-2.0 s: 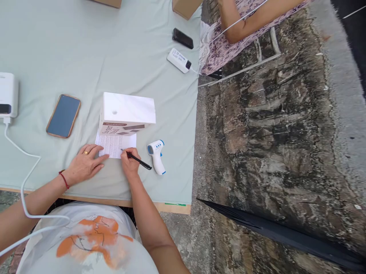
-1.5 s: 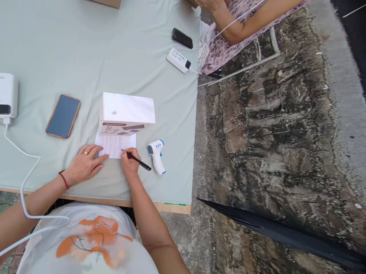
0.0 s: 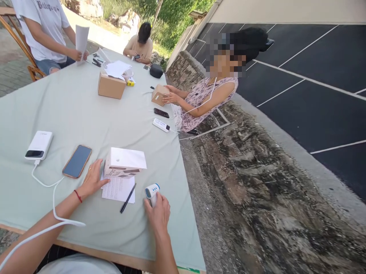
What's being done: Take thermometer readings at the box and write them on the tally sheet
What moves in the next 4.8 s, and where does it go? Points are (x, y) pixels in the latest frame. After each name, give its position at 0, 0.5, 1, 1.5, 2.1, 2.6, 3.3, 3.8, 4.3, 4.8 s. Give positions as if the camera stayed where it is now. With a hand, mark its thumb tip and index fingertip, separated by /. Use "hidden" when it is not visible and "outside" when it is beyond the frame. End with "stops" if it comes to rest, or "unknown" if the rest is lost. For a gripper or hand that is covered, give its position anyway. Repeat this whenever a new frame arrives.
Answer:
black pen: (128, 198) (128, 198) (128, 198) (128, 198) (128, 198) (128, 198) (128, 198) (140, 204) (145, 204) (139, 203)
white and blue infrared thermometer: (153, 194) (149, 191) (127, 184) (128, 184) (134, 187) (154, 192) (157, 202) stops
left hand: (107, 178)/(104, 161) (110, 172)/(103, 158) (110, 170)/(107, 160) (110, 171)/(107, 161) (111, 170)/(107, 159) (114, 174)/(107, 157) (114, 174)/(109, 158) (113, 187)/(102, 163) (116, 193)/(105, 165) unknown
right hand: (147, 198)/(154, 192) (144, 194)/(142, 193) (124, 184)/(121, 186) (125, 185)/(122, 185) (129, 188)/(128, 187) (148, 193)/(148, 194) (136, 194)/(139, 192) (144, 196)/(141, 189) (132, 194)/(129, 191) (126, 194)/(125, 196)

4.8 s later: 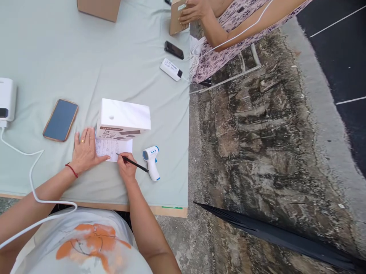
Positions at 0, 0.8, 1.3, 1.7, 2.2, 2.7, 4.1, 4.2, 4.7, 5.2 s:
white Super Meal box: (124, 119) (124, 119) (124, 119) (124, 119) (124, 119) (124, 119) (121, 119) (120, 118) (114, 124) (114, 122)
black pen: (133, 163) (132, 163) (133, 162) (133, 162) (134, 163) (135, 163) (118, 159) stops
white and blue infrared thermometer: (152, 161) (152, 161) (152, 161) (152, 161) (152, 161) (152, 161) (152, 161) (152, 161) (149, 156) (131, 157)
right hand: (119, 156)/(119, 157) (119, 156)/(118, 157) (120, 155)/(119, 156) (119, 156)/(119, 157) (120, 156)/(120, 157) (122, 155)/(121, 157) (129, 134)/(126, 131) (131, 134)/(128, 132) (140, 149)/(148, 142) (130, 161)/(125, 158)

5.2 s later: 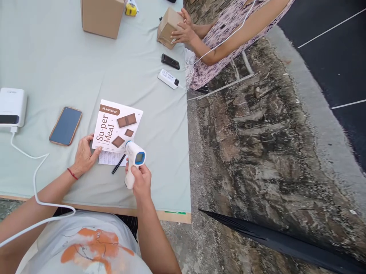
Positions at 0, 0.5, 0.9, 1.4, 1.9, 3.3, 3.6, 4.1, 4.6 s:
black pen: (120, 163) (120, 163) (120, 163) (120, 163) (120, 163) (147, 164) (137, 168) (135, 168) (134, 168)
white and blue infrared thermometer: (133, 161) (118, 157) (122, 157) (120, 159) (132, 165) (152, 162) stops
left hand: (100, 147)/(94, 138) (101, 148)/(97, 132) (102, 148)/(97, 132) (101, 148)/(97, 132) (101, 146)/(97, 132) (110, 156)/(94, 131) (109, 157)/(97, 131) (101, 144)/(97, 133) (107, 155)/(96, 134)
right hand: (132, 165)/(127, 161) (113, 161)/(116, 154) (117, 161)/(121, 153) (116, 161)/(118, 154) (125, 170)/(131, 157) (133, 162)/(135, 162) (124, 160)/(124, 159) (122, 160)/(122, 162) (121, 161)/(121, 163)

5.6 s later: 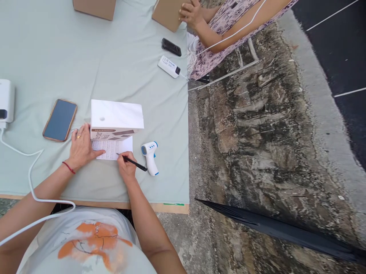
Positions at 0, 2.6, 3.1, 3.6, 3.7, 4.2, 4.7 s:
white Super Meal box: (117, 120) (117, 120) (117, 120) (117, 120) (117, 120) (114, 121) (112, 114)
black pen: (133, 162) (134, 161) (135, 161) (138, 162) (138, 163) (121, 162) (110, 157)
right hand: (120, 156)/(121, 158) (122, 155)/(122, 157) (123, 155)/(123, 157) (126, 154)/(125, 156) (127, 153)/(126, 153) (130, 157)/(126, 150) (120, 161)/(118, 158)

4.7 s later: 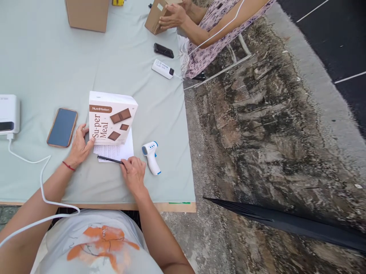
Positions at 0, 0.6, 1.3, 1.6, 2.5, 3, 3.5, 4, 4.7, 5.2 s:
white Super Meal box: (112, 119) (111, 117) (110, 118) (110, 117) (109, 117) (107, 116) (112, 119) (117, 126) stops
black pen: (112, 160) (112, 157) (112, 157) (112, 157) (112, 157) (112, 157) (112, 157) (114, 160) (138, 163) (135, 164)
white and blue infrared thermometer: (151, 156) (150, 152) (118, 145) (118, 146) (125, 153) (143, 158) (146, 152) (148, 157) stops
left hand: (95, 139)/(84, 123) (95, 138)/(92, 123) (93, 138)/(92, 123) (93, 138)/(93, 124) (94, 137)/(92, 124) (94, 136)/(92, 122) (98, 142)/(90, 122) (100, 143)/(96, 128) (108, 158)/(96, 126) (108, 159)/(96, 127)
right hand: (123, 163)/(120, 161) (143, 155)/(150, 152) (114, 149)/(112, 151) (114, 149)/(112, 150) (119, 155)/(118, 157) (135, 161)/(132, 162) (142, 158)/(148, 151) (124, 164)/(121, 164) (123, 159)/(124, 159) (122, 159)/(121, 161)

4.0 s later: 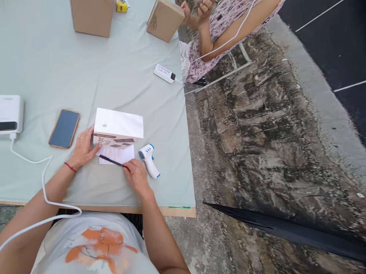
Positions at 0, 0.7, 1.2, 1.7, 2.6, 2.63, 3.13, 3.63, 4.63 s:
black pen: (114, 162) (139, 166) stops
left hand: (101, 144)/(97, 130) (108, 160)/(97, 128) stops

